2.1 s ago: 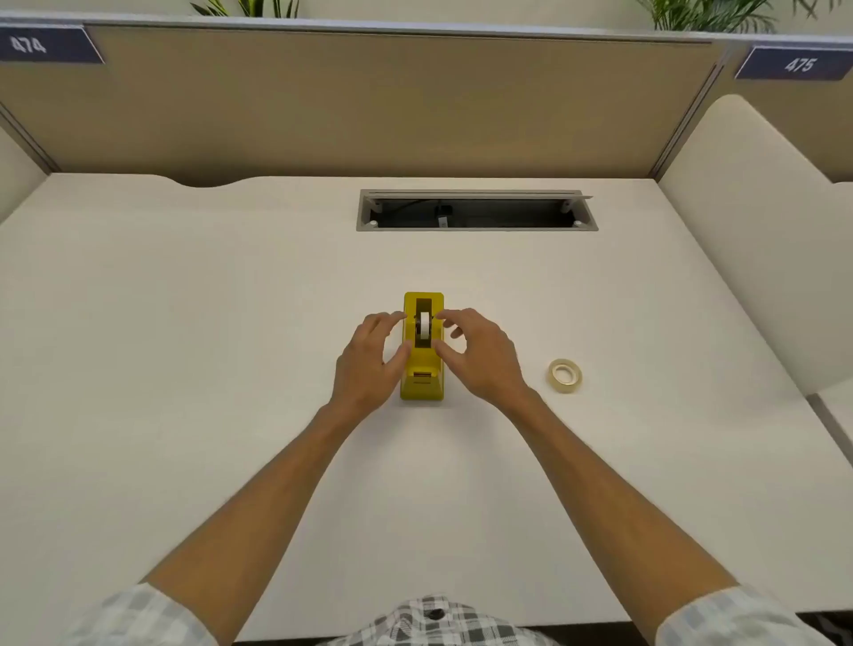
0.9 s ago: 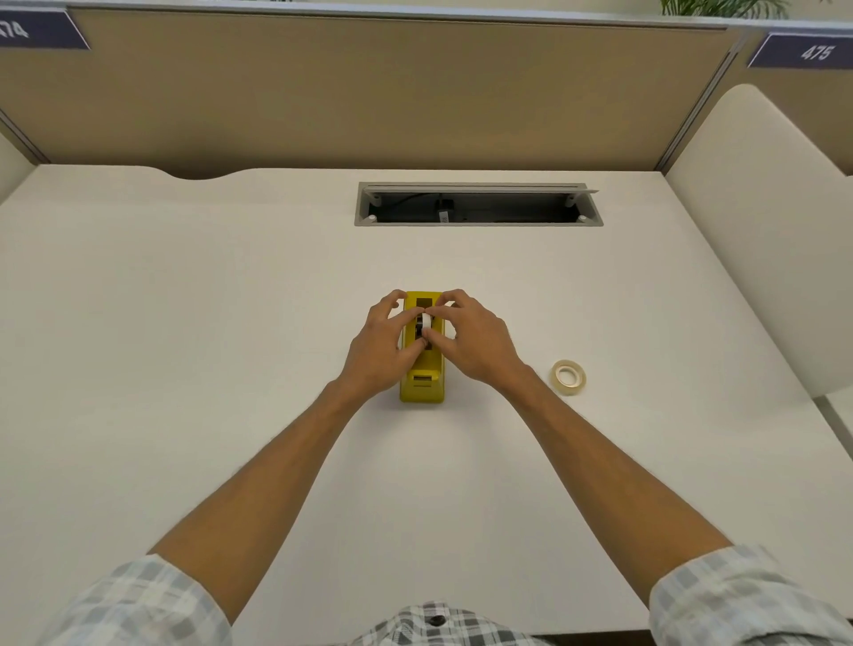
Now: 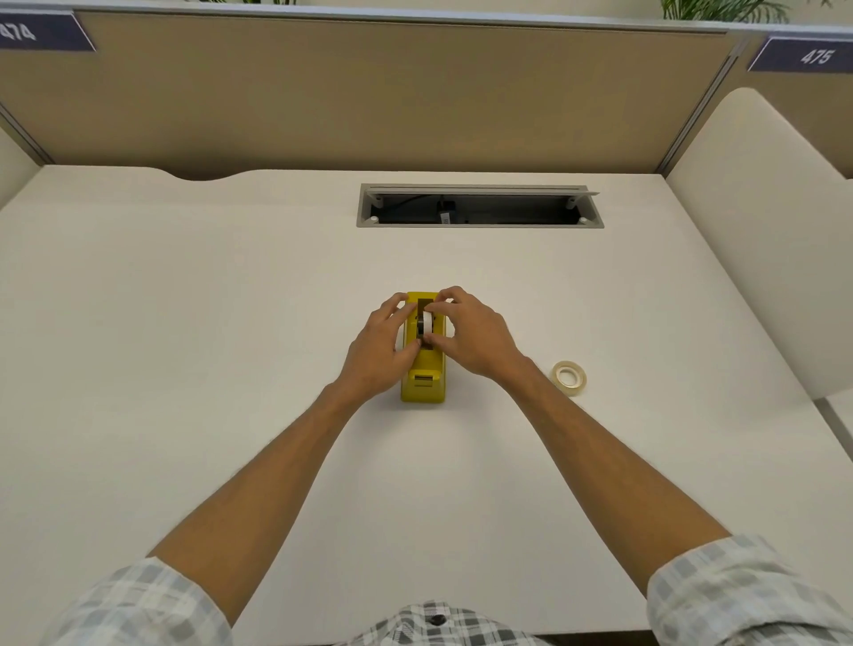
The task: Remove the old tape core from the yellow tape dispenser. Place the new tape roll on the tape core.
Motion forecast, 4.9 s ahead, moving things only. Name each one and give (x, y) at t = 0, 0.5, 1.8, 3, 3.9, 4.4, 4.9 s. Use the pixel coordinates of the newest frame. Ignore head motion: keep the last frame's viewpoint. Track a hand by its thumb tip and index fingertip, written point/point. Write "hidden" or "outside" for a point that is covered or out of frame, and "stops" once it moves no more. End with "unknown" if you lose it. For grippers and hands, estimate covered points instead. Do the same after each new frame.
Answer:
empty white tape ring: (428, 322) (428, 316) (425, 308) (447, 374) (516, 401) stops
black plastic tape spindle: (421, 324) (423, 317) (430, 309) (432, 344) (418, 344) (421, 345) (425, 348)
left hand: (420, 335)/(412, 298) (421, 335)/(413, 297) (415, 318)/(418, 298) (416, 345)/(426, 336) (400, 349)/(413, 334) (403, 349)/(416, 335) (408, 351)/(421, 338)
right hand: (424, 332)/(428, 306) (424, 324)/(429, 302) (421, 319)/(424, 294) (444, 359)/(444, 322) (504, 396)/(514, 357) (500, 393)/(514, 362) (555, 385)/(568, 359)

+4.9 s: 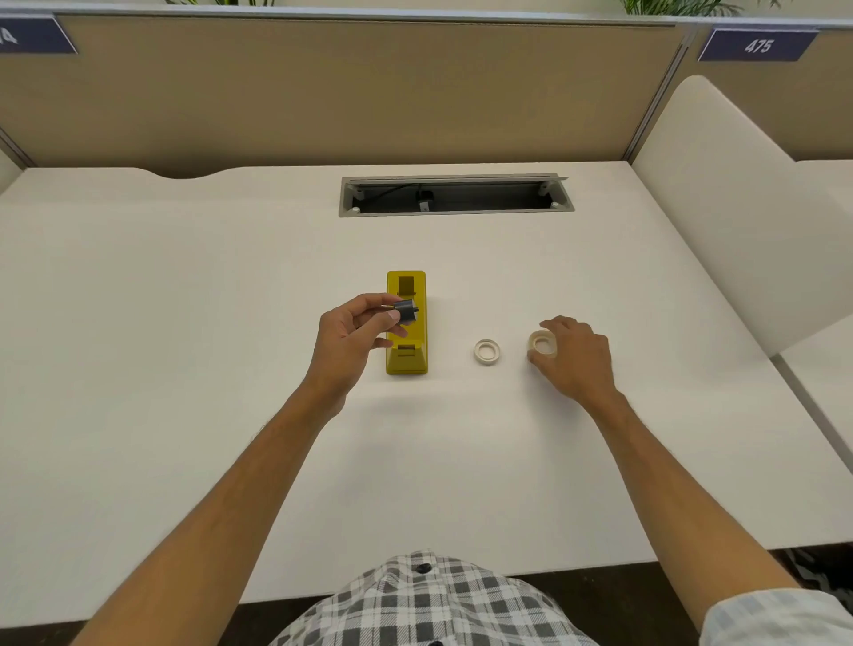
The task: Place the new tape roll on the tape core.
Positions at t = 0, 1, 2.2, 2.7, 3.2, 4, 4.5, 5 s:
black plastic tape spindle: (404, 312) (409, 311) (431, 309) (442, 311) (437, 309) (426, 308) (428, 308) (415, 300)
cream-colored roll of tape: (542, 344) (522, 306) (444, 305) (436, 310) (435, 308) (432, 308) (422, 309) (414, 297)
left hand: (388, 314)/(400, 302) (395, 314)/(405, 302) (420, 311)/(428, 294) (424, 318)/(429, 294) (421, 317)/(427, 293) (416, 323)/(419, 295) (410, 305)/(416, 294) (405, 303)/(410, 289)
right hand: (532, 353)/(543, 329) (520, 302)/(524, 298) (443, 317)/(444, 285) (435, 331)/(443, 283) (454, 301)/(445, 297) (443, 308)/(437, 299) (435, 316)/(432, 300) (422, 304)/(422, 290)

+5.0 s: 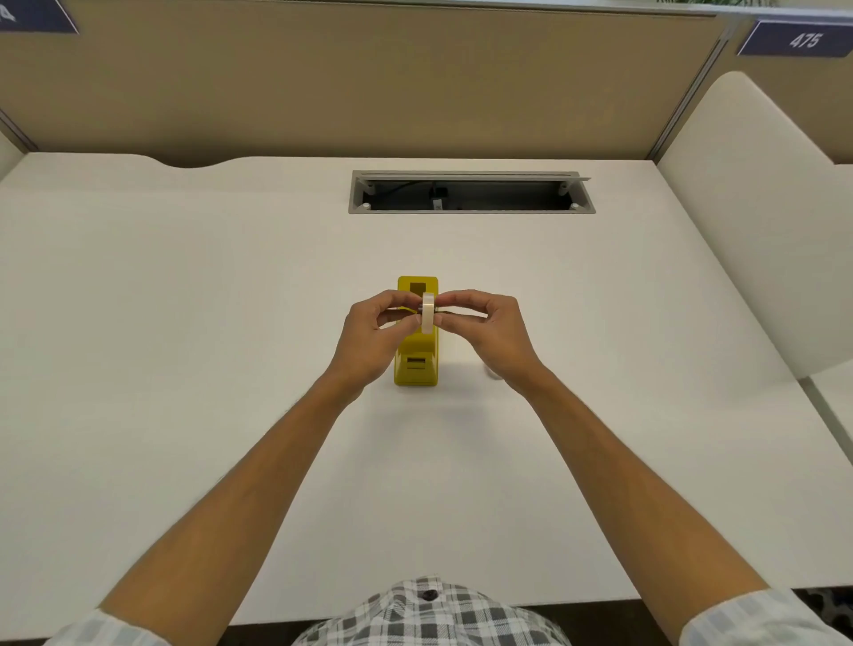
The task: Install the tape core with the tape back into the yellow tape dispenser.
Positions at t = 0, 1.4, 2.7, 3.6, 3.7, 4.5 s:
black plastic tape spindle: (428, 313) (417, 293) (415, 302) stops
cream-colored roll of tape: (428, 313) (420, 294) (418, 302) stops
left hand: (417, 316)/(423, 302) (412, 299)/(418, 280) (410, 308)/(412, 291) (406, 311)/(409, 286) (406, 311)/(407, 286) (402, 323)/(400, 289)
right hand: (435, 318)/(436, 302) (426, 298)/(425, 284) (425, 305)/(423, 291) (412, 315)/(415, 292) (412, 316)/(415, 293) (415, 322)/(422, 285)

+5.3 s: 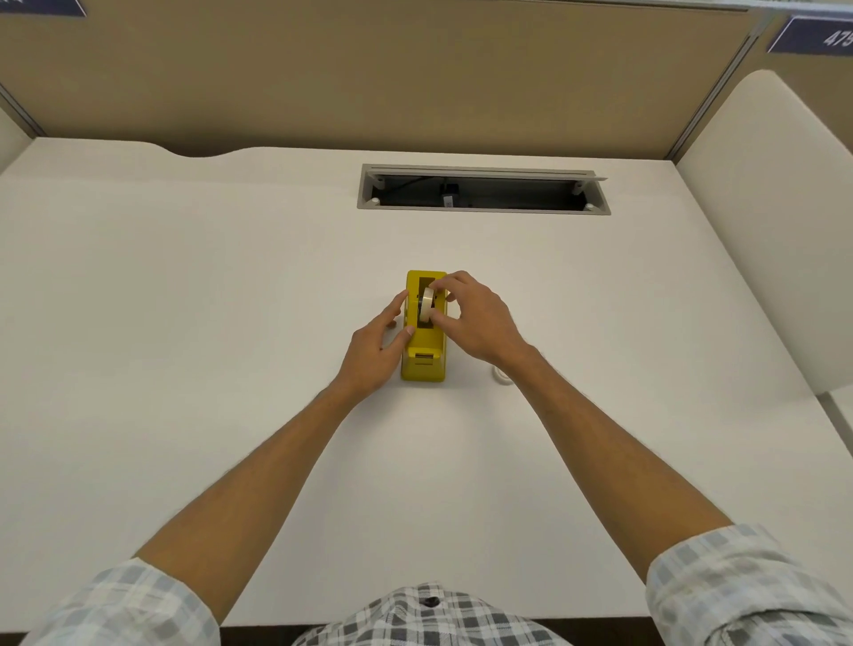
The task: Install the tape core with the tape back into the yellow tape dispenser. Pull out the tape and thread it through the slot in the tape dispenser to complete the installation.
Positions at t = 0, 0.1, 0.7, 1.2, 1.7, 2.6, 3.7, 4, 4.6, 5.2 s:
left hand: (410, 324)/(401, 292) (409, 326)/(400, 298) (426, 314)/(413, 277) (431, 314)/(425, 285) (430, 303)/(427, 283) (429, 315)/(428, 287) (431, 314)/(424, 286) (431, 307)/(422, 277) (429, 307)/(424, 280) (431, 310)/(427, 283)
right hand: (428, 309)/(431, 287) (428, 307)/(430, 289) (431, 304)/(433, 297) (430, 302)/(434, 302) (432, 297)/(436, 302) (428, 291)/(428, 294) (431, 302)/(428, 303) (433, 305)/(428, 308) (429, 291)/(431, 297) (429, 300)/(428, 309)

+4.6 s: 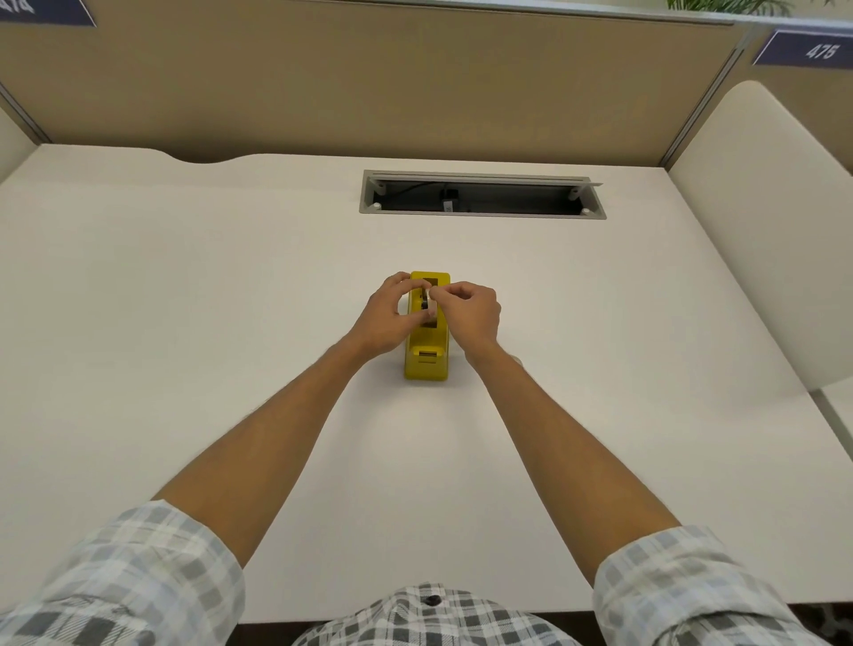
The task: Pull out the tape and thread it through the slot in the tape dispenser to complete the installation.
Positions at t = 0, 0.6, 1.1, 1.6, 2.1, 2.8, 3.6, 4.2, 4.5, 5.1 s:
left hand: (433, 306)/(427, 280) (435, 309)/(430, 283) (436, 310)/(431, 277) (434, 312)/(431, 285) (431, 302)/(430, 279) (436, 310)/(433, 284) (435, 306)/(430, 279) (437, 310)/(432, 283) (438, 305)/(431, 278) (421, 294)/(428, 276)

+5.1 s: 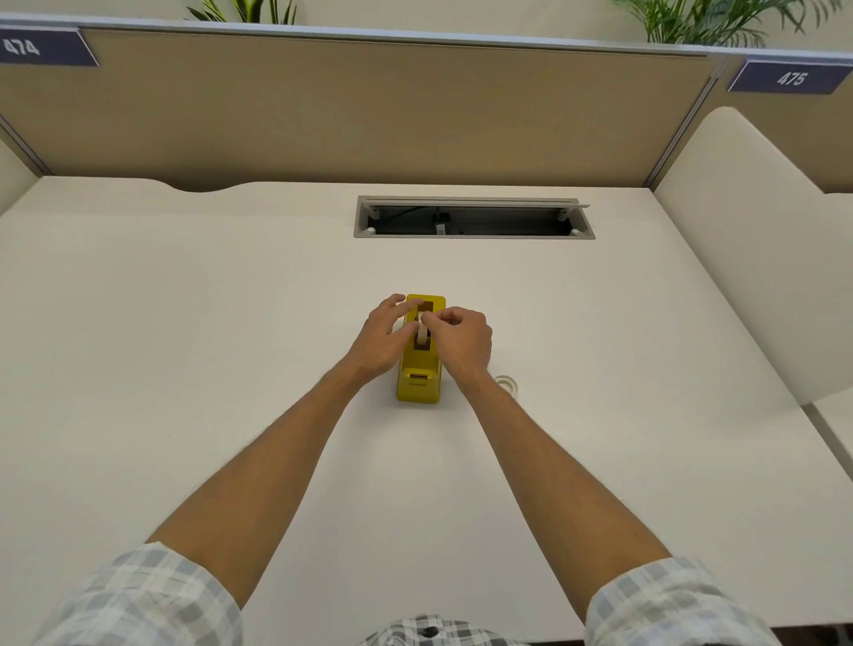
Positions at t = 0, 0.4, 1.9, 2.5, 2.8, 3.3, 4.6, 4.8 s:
left hand: (414, 317)/(421, 300) (422, 330)/(421, 305) (431, 336)/(424, 308) (426, 336)/(423, 310) (429, 338)/(424, 308) (430, 343)/(425, 313) (428, 335)/(426, 310) (427, 337)/(426, 311)

